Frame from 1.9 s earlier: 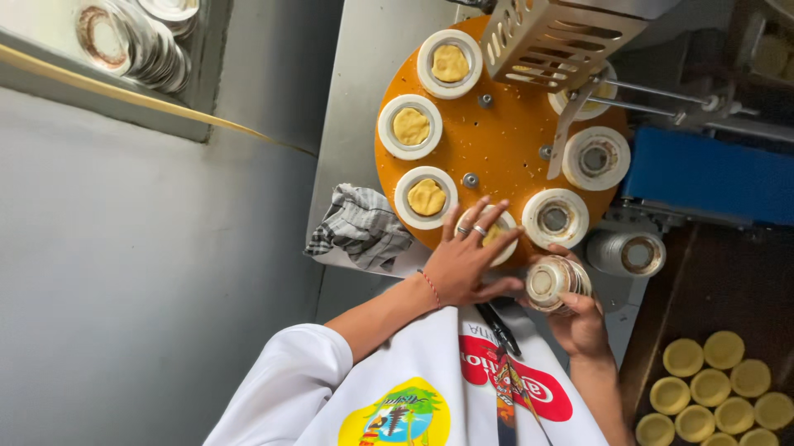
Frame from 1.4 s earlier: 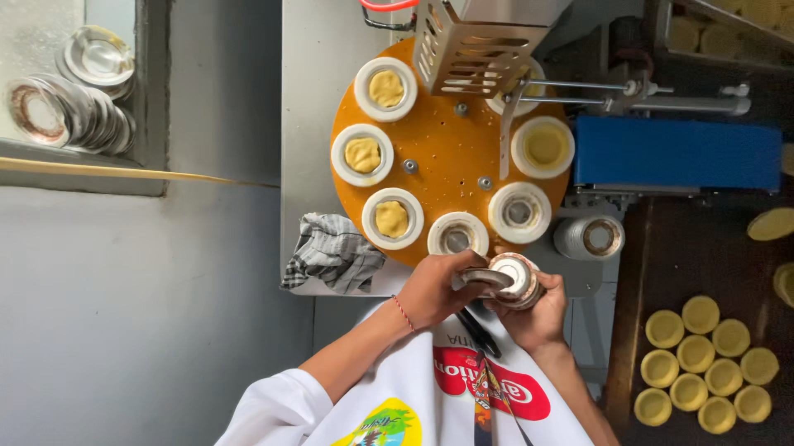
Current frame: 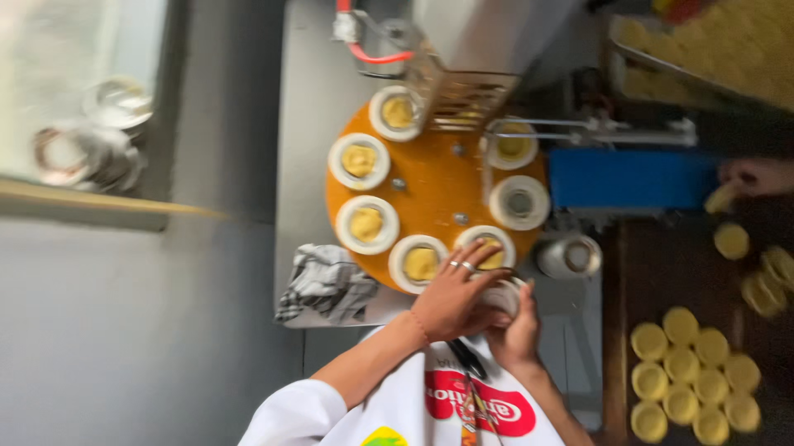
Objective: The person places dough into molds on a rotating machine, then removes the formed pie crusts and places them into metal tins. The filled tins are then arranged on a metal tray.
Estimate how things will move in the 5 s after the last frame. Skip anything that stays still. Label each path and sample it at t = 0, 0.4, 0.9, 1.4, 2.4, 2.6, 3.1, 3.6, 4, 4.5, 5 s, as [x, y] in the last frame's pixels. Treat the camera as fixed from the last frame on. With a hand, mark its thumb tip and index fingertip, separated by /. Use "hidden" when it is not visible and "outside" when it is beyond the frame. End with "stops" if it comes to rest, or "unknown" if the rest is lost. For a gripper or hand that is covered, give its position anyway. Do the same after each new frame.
stack of metal tins with dough: [500, 299] [529, 310] [557, 257] [549, 210] [672, 197] [670, 185] [554, 272] [520, 246] [588, 254] [487, 255] [508, 284]
metal tin with dough: [488, 254] [462, 246] stops
metal tin with dough: hidden [535, 247] [512, 241] stops
pie crust in tin: hidden hidden hidden hidden [649, 176] [657, 172] [526, 266] [500, 234] [444, 266] stops
left hand: [509, 328]/[511, 280] [499, 286]/[519, 271] [448, 274]/[455, 234] [417, 280]/[386, 252] [442, 289]/[430, 263] [441, 278]/[432, 255] [532, 266]/[524, 240] [494, 253]/[478, 236] [538, 261]/[523, 232] [487, 255]/[476, 238] [496, 265]/[505, 294]
right hand: [527, 293]/[500, 284] [554, 308]/[540, 293] [529, 256]/[568, 235] [524, 210]/[571, 182] [629, 194]/[679, 192] [633, 188]/[679, 178] [521, 295]/[546, 261] [493, 273]/[518, 215] [562, 272]/[636, 225] [582, 286]/[652, 236] [520, 269]/[498, 250]

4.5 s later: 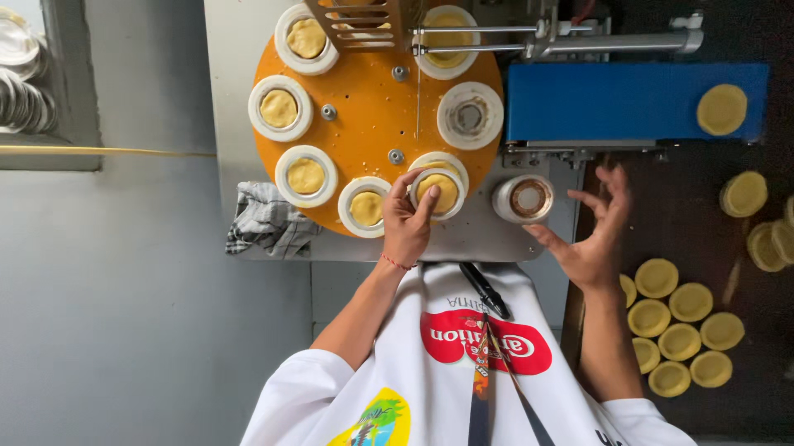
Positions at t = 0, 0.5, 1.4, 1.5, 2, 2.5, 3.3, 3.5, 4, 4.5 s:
stack of metal tins with dough: [437, 193] [448, 229] [447, 224] [449, 211] [420, 248] [412, 245] [314, 204] [304, 185] [317, 169] [317, 169]
left hand: [432, 194]/[424, 174] [439, 205]/[449, 237] [433, 215]/[434, 224] [426, 207]/[427, 208] [412, 229]/[415, 256] [407, 227]/[416, 254] [319, 202]/[322, 214] [312, 183]/[283, 172] [311, 186]/[262, 169] [288, 178]/[237, 177]
right hand: [534, 233]/[621, 180] [448, 213]/[430, 190] [445, 202]/[426, 214] [443, 208]/[446, 184] [439, 243]/[423, 225] [433, 237]/[413, 224] [388, 251]/[410, 213] [406, 251]/[418, 226] [431, 260]/[444, 239] [471, 266]/[469, 268]

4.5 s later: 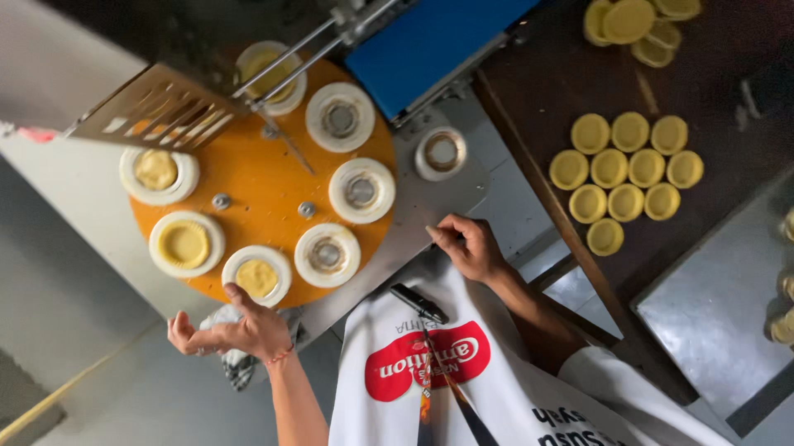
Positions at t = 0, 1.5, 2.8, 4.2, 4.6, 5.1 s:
pie crust in tin: hidden [594, 67] [227, 285] [225, 207] [225, 207] hidden
pie crust in tin: hidden outside hidden [597, 15] [546, 87] [443, 185]
left hand: [221, 291]/[175, 326] [474, 175]/[444, 153] [180, 234]/[133, 241] [458, 177]/[434, 174] [478, 152]/[472, 134] [346, 254]/[335, 244]
right hand: [431, 238]/[432, 241] [564, 141]/[564, 61] [268, 303]/[217, 262] [574, 62]/[571, 13] [516, 125]/[508, 84] [468, 153]/[420, 160]

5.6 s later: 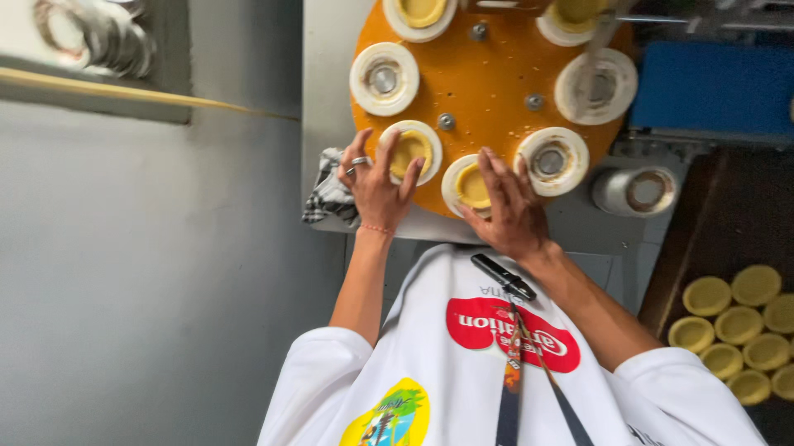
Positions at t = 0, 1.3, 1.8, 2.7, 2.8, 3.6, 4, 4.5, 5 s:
pie crust in tin: [408, 154] [584, 120] [584, 120] [584, 120] [584, 120] hidden hidden hidden hidden
pie crust in tin: [475, 186] [567, 191] [567, 191] [567, 191] [567, 191] hidden hidden hidden hidden
pie crust in tin: hidden hidden hidden [479, 105] [518, 80] outside stops
stack of pie crusts in tins: hidden outside outside [659, 248] [656, 233] [684, 179] [666, 150] outside outside
left hand: [423, 166]/[399, 140] [639, 224]/[597, 191] [643, 220]/[608, 189] [499, 142]/[502, 121] [545, 138]/[538, 105] [554, 217]/[525, 176] [576, 209]/[551, 164] [647, 189]/[593, 127] [663, 192]/[595, 157]
right hand: [460, 211]/[481, 161] outside outside [621, 271]/[607, 210] [570, 257]/[615, 195] [604, 208]/[644, 145] [583, 216]/[612, 160] outside outside

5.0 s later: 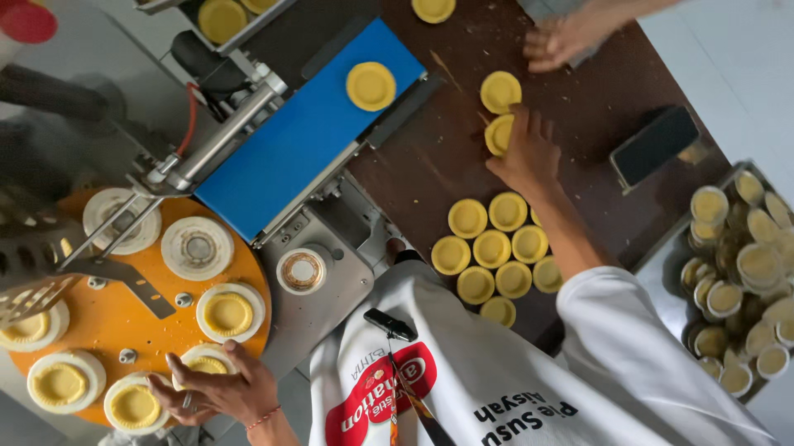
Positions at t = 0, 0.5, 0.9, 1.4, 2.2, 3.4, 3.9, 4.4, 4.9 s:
stack of pie crusts in tins: [502, 135] [472, 118] [465, 117] [272, 358] [196, 345] [206, 358] hidden hidden hidden
pie crust in tin: hidden hidden hidden [212, 425] [169, 394] [31, 401] [31, 401] hidden hidden
pie crust in tin: hidden hidden hidden hidden hidden [511, 161] [511, 161] [511, 161] [470, 160]
left hand: [228, 349]/[176, 363] [240, 354]/[200, 368] [230, 369]/[187, 388] [216, 404]/[228, 378] [220, 374]/[170, 372] [192, 374]/[142, 379] [286, 353]/[274, 340] [258, 283]/[195, 265] [231, 325]/[188, 323]
right hand: [489, 169]/[513, 117] [478, 150]/[473, 98] [466, 133]/[461, 94] [282, 334]/[271, 327] [216, 351]/[191, 311] [228, 360]/[200, 344] [248, 368]/[232, 291] [497, 199]/[539, 176] [455, 178]/[507, 142]

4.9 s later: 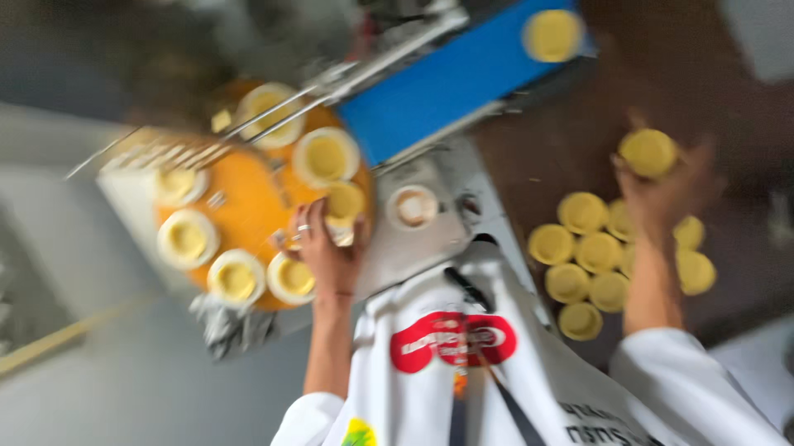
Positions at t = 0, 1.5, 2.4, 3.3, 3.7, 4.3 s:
pie crust in tin: [646, 152] [369, 216] hidden hidden hidden hidden
pie crust in tin: hidden hidden [511, 65] [432, 233] [474, 197] [468, 217]
left hand: [363, 224]/[328, 208] [405, 246]/[363, 212] [373, 249]/[326, 238] [420, 264]/[453, 204] [402, 243]/[425, 164] [390, 173]/[406, 153]
right hand: [615, 167]/[702, 145] [496, 176]/[521, 137] [494, 87]/[564, 35] [528, 176]/[460, 119] [567, 200]/[497, 144] [545, 194]/[474, 172]

